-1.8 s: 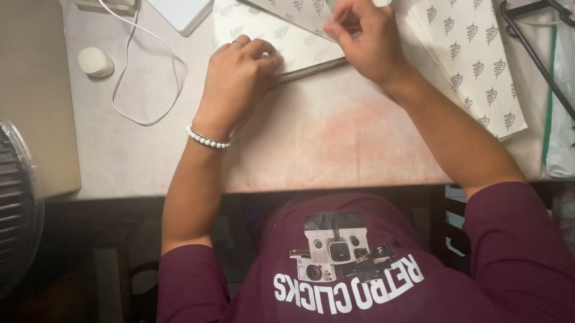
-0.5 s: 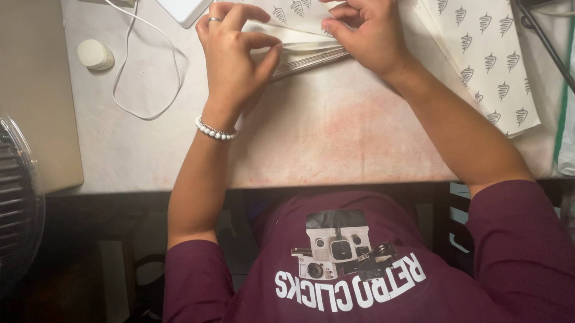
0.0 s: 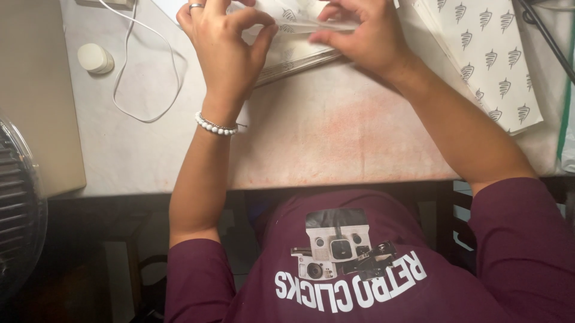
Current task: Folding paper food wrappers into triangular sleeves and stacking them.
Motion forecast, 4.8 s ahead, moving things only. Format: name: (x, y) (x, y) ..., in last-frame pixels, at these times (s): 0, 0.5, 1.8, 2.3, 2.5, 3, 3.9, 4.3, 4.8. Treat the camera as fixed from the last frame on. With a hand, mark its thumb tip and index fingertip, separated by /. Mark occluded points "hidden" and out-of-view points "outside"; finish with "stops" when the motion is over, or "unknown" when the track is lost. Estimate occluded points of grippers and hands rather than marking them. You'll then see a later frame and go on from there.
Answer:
printed paper food wrapper: (295, 14) (317, 12) (350, 112) (350, 95) (347, 94) (349, 96) (349, 90) (350, 97) (347, 73)
left hand: (274, 21)/(271, 26) (245, 17)/(264, 23) (270, 104)/(278, 102) (255, 99)/(265, 99) (257, 103)/(268, 93) (254, 100)/(259, 91) (264, 99)/(269, 89) (269, 98)/(273, 92) (263, 97)/(267, 81)
right hand: (308, 38)/(325, 22) outside (433, 103)/(448, 105) (414, 105)/(450, 74) (404, 105)/(442, 67) (408, 102)/(466, 51) (402, 94)/(452, 50) (398, 93)/(443, 53) (401, 90)/(453, 40)

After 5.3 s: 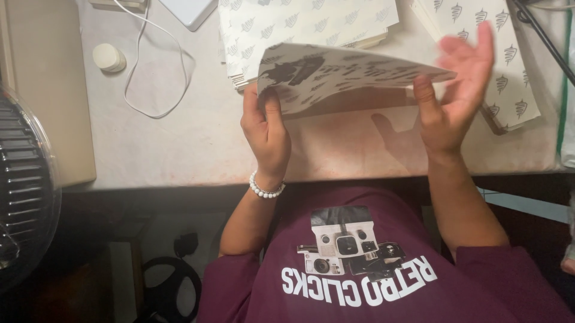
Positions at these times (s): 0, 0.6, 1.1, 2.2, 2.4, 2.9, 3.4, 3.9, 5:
printed paper food wrapper: (346, 72) (330, 65) (328, 65) (342, 138) (342, 138) (339, 139) (336, 143) (334, 140) (348, 134)
left hand: (268, 93)/(274, 78) (269, 93)/(276, 77) (269, 94)/(277, 76) (279, 95)/(285, 86) (268, 100)/(276, 105) (280, 96)/(289, 92) (274, 99)/(272, 114) (268, 96)/(274, 105) (292, 120)/(303, 91)
right hand: (421, 75)/(487, 29) (379, 28)/(384, 15) (371, 21)/(375, 13) (331, 90)/(332, 92) (333, 90)/(333, 90) (354, 91)/(331, 88) (346, 96)/(317, 95) (340, 94)/(305, 93) (410, 86)/(384, 83)

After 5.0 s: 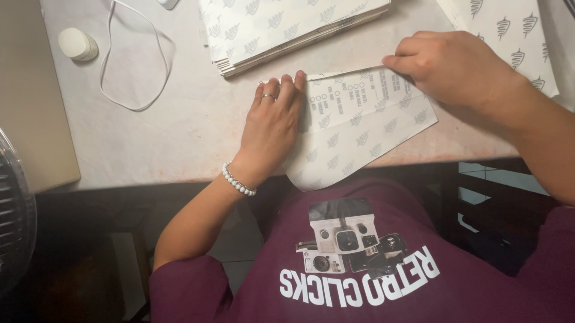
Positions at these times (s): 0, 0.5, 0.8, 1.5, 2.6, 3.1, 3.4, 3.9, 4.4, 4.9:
printed paper food wrapper: (350, 121) (350, 122) (349, 123) (351, 124) (356, 122) (356, 121) (360, 119) (358, 113) (393, 108) (400, 70)
left hand: (289, 108)/(300, 75) (286, 107)/(302, 77) (282, 111)/(300, 78) (295, 107)/(316, 74) (318, 104)/(340, 71) (322, 104)/(346, 71) (321, 100)/(347, 70) (345, 78)/(340, 78) (387, 90)/(382, 55) (337, 70)/(349, 55)
right hand: (418, 65)/(390, 62) (416, 78)/(368, 69) (409, 75)/(365, 70) (405, 84)/(344, 71) (418, 72)/(396, 70) (417, 72)/(373, 65) (452, 76)/(420, 62) (431, 84)/(466, 8) (414, 56)/(426, 35) (455, 115)/outside

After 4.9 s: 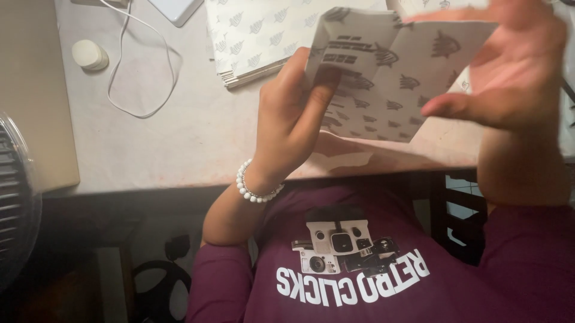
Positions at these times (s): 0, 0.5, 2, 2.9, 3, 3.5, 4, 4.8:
printed paper food wrapper: (382, 76) (381, 76) (388, 98) (373, 93) (376, 95) (390, 108) (388, 109) (381, 112)
left hand: (329, 75)/(339, 64) (327, 83)/(330, 62) (302, 124)/(310, 121) (294, 108)/(295, 105) (291, 109)/(297, 109) (305, 147)/(307, 146) (303, 149)/(306, 148) (300, 149)/(299, 152)
right hand: (431, 118)/outside (384, 90)/(423, 25) (334, 166)/(335, 146) (356, 127)/(358, 110) (344, 150)/(342, 142) (327, 175)/(324, 153) (338, 145)/(332, 138) (339, 147)/(339, 144)

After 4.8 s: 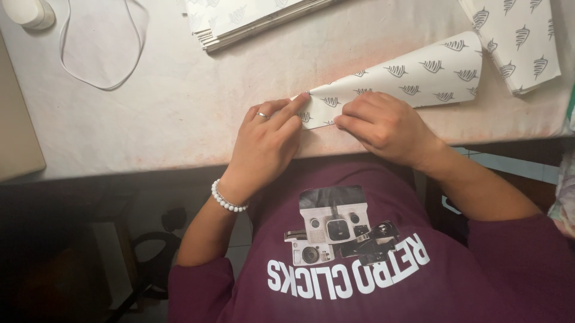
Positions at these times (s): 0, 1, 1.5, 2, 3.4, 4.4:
printed paper food wrapper: (391, 83) (374, 85) (389, 79) (381, 80) (381, 81) (386, 76)
left hand: (296, 127)/(295, 129) (294, 130)/(297, 129) (298, 128)/(308, 128) (310, 128)/(323, 125) (309, 127)/(322, 117) (313, 124)/(332, 110)
right hand: (341, 124)/(340, 119) (377, 69)/(381, 86) (392, 112)/(383, 111) (409, 105)/(403, 105) (423, 59)/(431, 35) (376, 118)/(359, 76)

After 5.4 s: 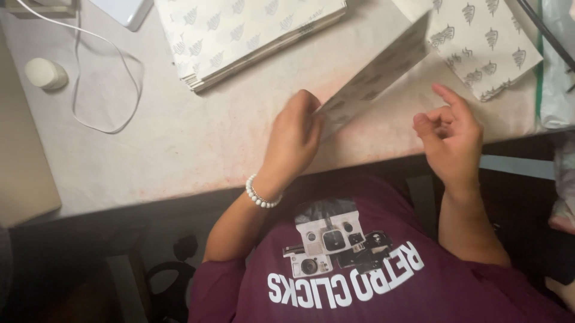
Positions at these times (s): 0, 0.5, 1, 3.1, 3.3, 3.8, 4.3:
printed paper food wrapper: (373, 76) (416, 56) (476, 28) stops
printed paper food wrapper: (247, 29) (247, 29) (247, 29) (232, 13) (268, 65) (282, 76) (313, 92)
left hand: (315, 118)/(315, 114) (353, 100)/(337, 62) (192, 35)/(200, 17) (158, 31)/(200, 19) (168, 54)/(197, 84) (223, 102)/(230, 105) (213, 103)/(228, 102)

